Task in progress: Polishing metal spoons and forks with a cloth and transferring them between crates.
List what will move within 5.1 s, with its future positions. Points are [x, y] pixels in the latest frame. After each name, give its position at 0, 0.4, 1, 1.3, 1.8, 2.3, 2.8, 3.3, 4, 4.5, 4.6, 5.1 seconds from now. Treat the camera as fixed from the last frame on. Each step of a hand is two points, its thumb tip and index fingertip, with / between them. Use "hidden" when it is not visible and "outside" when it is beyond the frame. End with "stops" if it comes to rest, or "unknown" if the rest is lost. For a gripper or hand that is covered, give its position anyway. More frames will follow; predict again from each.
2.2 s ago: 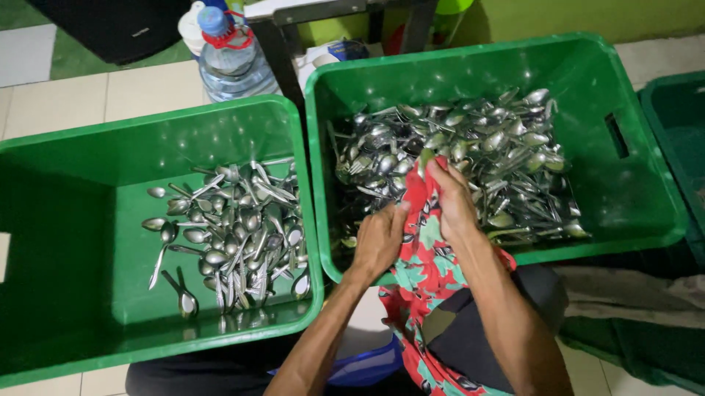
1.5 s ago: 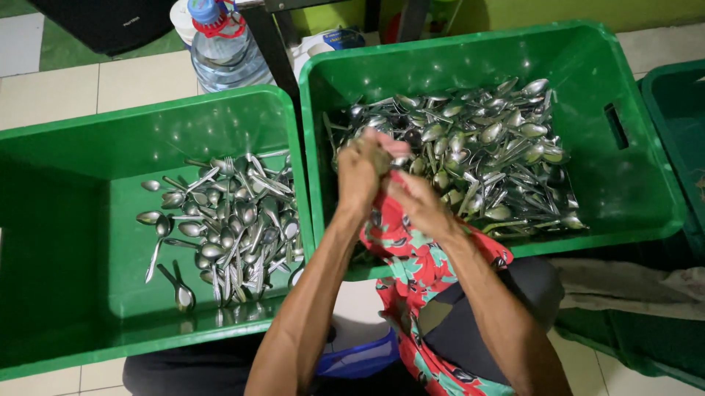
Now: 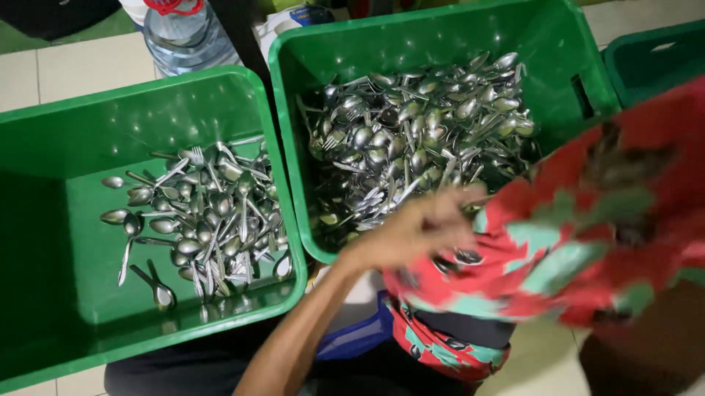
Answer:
red floral cloth: [556, 242] [587, 264] [487, 213] [487, 203] [471, 219] [474, 220] [458, 229] [451, 237] [440, 222] [425, 241] stops
metal spoon: hidden hidden hidden hidden hidden [353, 165] [359, 168] [377, 163] [340, 165] [361, 150] [358, 147] [374, 132]
left hand: [471, 236]/[486, 209] [489, 292]/[483, 272] [437, 216]/[450, 200] [396, 179]/[387, 181] [396, 189]/[390, 184] [357, 172]/[356, 170] [357, 177]/[358, 170] [348, 191]/[349, 184] [326, 171]/[331, 161] [354, 142]/[361, 137] [346, 133]/[349, 128] [391, 149]/[398, 153]

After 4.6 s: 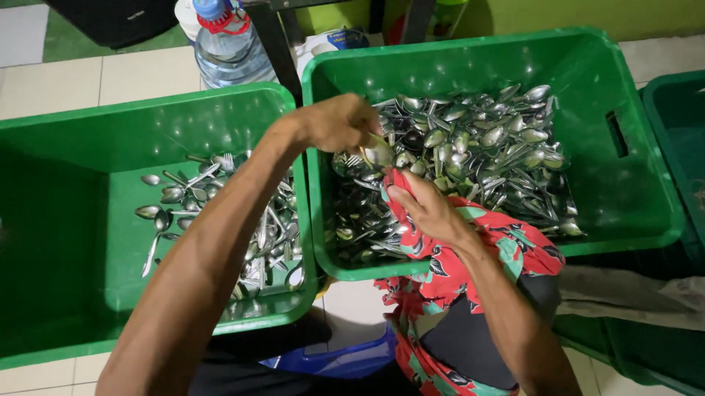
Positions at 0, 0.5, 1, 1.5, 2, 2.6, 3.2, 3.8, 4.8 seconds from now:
red floral cloth: [446, 262] [442, 263] [446, 250] [459, 268] [453, 276] [450, 255] [446, 274] [440, 265] [443, 261]
metal spoon: [383, 161] [400, 147] [378, 159] [403, 198] [392, 189] [360, 182] [381, 197] [394, 188] [344, 212]
left hand: [372, 146]/[376, 141] [415, 164]/[422, 168] [376, 174]/[390, 190] [395, 200]/[394, 232] [383, 199]/[394, 218] [359, 202]/[368, 201] [373, 212]/[385, 226] [394, 200]/[410, 223] [327, 134]/[346, 146]
right hand: [388, 190]/[390, 201] [412, 185]/[400, 179] [469, 152]/[465, 144] [414, 181]/[404, 154] [414, 173]/[409, 188] [461, 154]/[456, 149] [415, 170]/[415, 166] [424, 170]/[412, 164] [413, 179]/[412, 171]

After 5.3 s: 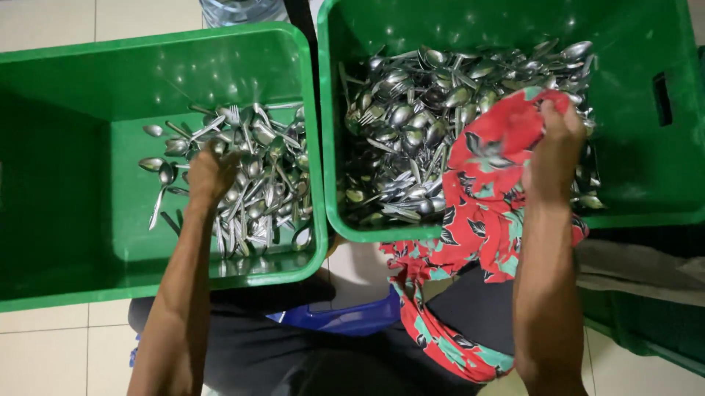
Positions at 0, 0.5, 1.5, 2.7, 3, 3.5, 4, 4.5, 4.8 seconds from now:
red floral cloth: [479, 215] [525, 216] [528, 221] [473, 230] [479, 226] [474, 232] [479, 229] [498, 239] [480, 233]
metal spoon: hidden hidden hidden [447, 155] [442, 159] [443, 125] [422, 120] [557, 80] [463, 91]
left hand: [240, 153]/[231, 151] [398, 145]/[405, 136] [434, 159]/[432, 154] [421, 177]/[425, 176] [414, 182]/[415, 181] [431, 150]/[433, 146] [415, 123]/[416, 102] [508, 163]/[499, 160] [474, 119]/[466, 116]
right hand: [550, 104]/[542, 115] [572, 136]/[576, 124] [581, 111]/[584, 105] [457, 150]/[451, 148] [493, 129]/[482, 129] [444, 160]/[429, 142] [440, 144]/[440, 135] [529, 117]/[520, 111] [460, 127]/[452, 121]

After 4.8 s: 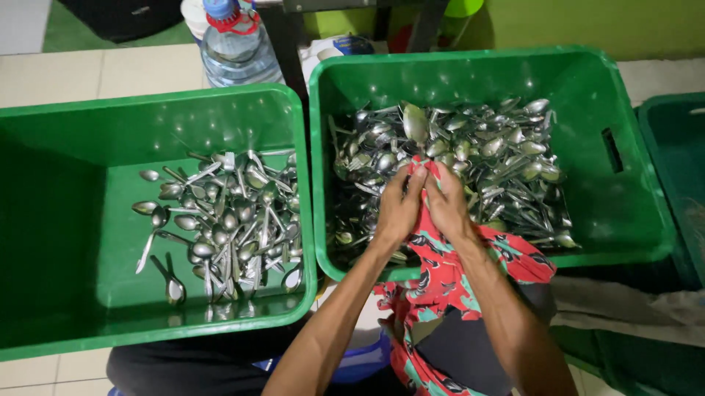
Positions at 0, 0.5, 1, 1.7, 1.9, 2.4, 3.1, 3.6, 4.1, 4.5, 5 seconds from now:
red floral cloth: [443, 270] [438, 270] [437, 277] [442, 274] [440, 269] [437, 274] [439, 269] [433, 272] [433, 266] [427, 273] [430, 278]
metal spoon: [418, 143] [376, 152] [390, 198] [396, 206] [386, 198] [388, 203] [392, 209] [403, 177] [403, 163] [380, 169] [381, 163]
left hand: [426, 168]/[422, 164] [383, 155]/[404, 156] [385, 203]/[397, 218] [389, 224]/[396, 239] [381, 220]/[394, 213] [380, 217]/[394, 219] [385, 222]/[389, 219] [398, 204]/[405, 211] [404, 175]/[383, 166] [359, 135]/[376, 134] [380, 151]/[397, 152]
right hand: [419, 174]/[412, 169] [401, 202]/[390, 195] [396, 195]/[390, 179] [404, 188]/[405, 179] [428, 174]/[433, 163] [414, 181]/[420, 181] [424, 169]/[425, 168] [401, 182]/[396, 172] [403, 178]/[396, 170] [378, 206]/[371, 203] [386, 192]/[381, 180]

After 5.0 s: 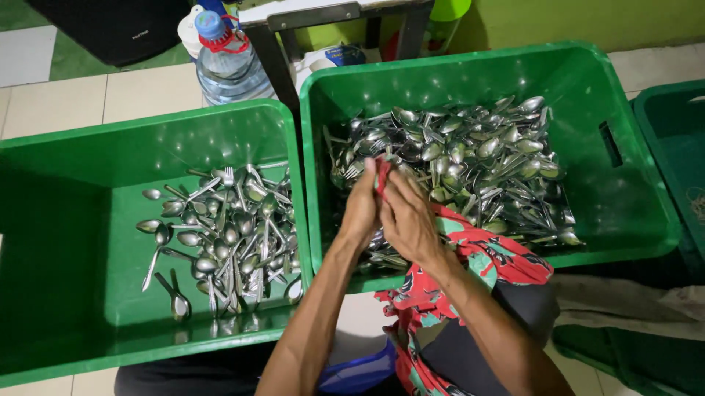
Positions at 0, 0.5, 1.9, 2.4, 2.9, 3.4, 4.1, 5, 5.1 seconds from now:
red floral cloth: [432, 284] [428, 281] [427, 284] [431, 285] [464, 240] [461, 243] [469, 259] [464, 240] [464, 246]
metal spoon: [377, 171] [372, 177] [379, 171] [360, 202] hidden hidden hidden hidden hidden
left hand: [374, 159]/[393, 158] [359, 156]/[370, 150] [376, 180]/[385, 186] [353, 220]/[358, 223] [254, 241]/[234, 215] [397, 218]/[394, 212] [401, 221]/[392, 219] [383, 201]/[386, 201] [376, 200]/[381, 197]
right hand: [383, 199]/[377, 187] [375, 209]/[384, 200] [385, 207]/[387, 217] [405, 194]/[402, 185] [490, 161]/[482, 166] [487, 175]/[487, 184] [497, 164]/[499, 162] [481, 168]/[480, 170] [483, 170]/[481, 172]

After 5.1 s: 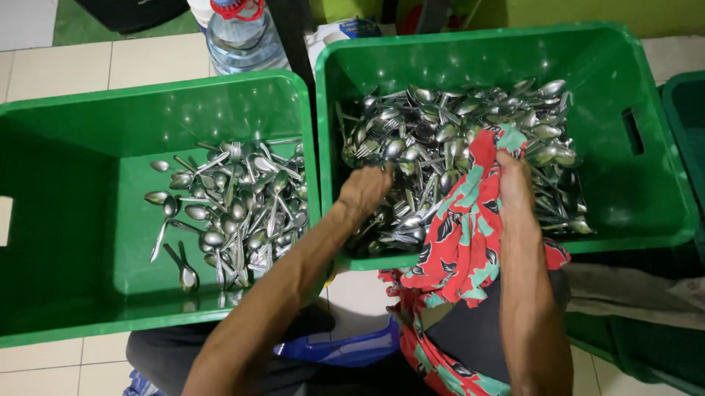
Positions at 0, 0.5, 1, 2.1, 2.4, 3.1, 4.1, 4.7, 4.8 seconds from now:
red floral cloth: [463, 236] [460, 237] [450, 242] [446, 237] [436, 237] [444, 238] [434, 249] [430, 256] [429, 246]
metal spoon: hidden hidden [388, 161] [403, 156] [415, 161] [392, 152] [376, 162] [367, 162] [370, 159]
left hand: [376, 186]/[381, 183] [354, 172]/[345, 168] [379, 191]/[383, 182] [384, 187]/[397, 188] [390, 190]/[401, 192] [383, 184]/[390, 189] [378, 160]/[386, 162] [351, 140]/[362, 136] [352, 140]/[362, 136]
right hand: [487, 161]/[486, 162] [487, 153]/[487, 157] [458, 154]/[451, 145] [438, 147]/[432, 151] [430, 147]/[428, 146] [440, 155]/[428, 145] [391, 188]/[387, 180] [387, 186]/[385, 192] [411, 156]/[403, 168]

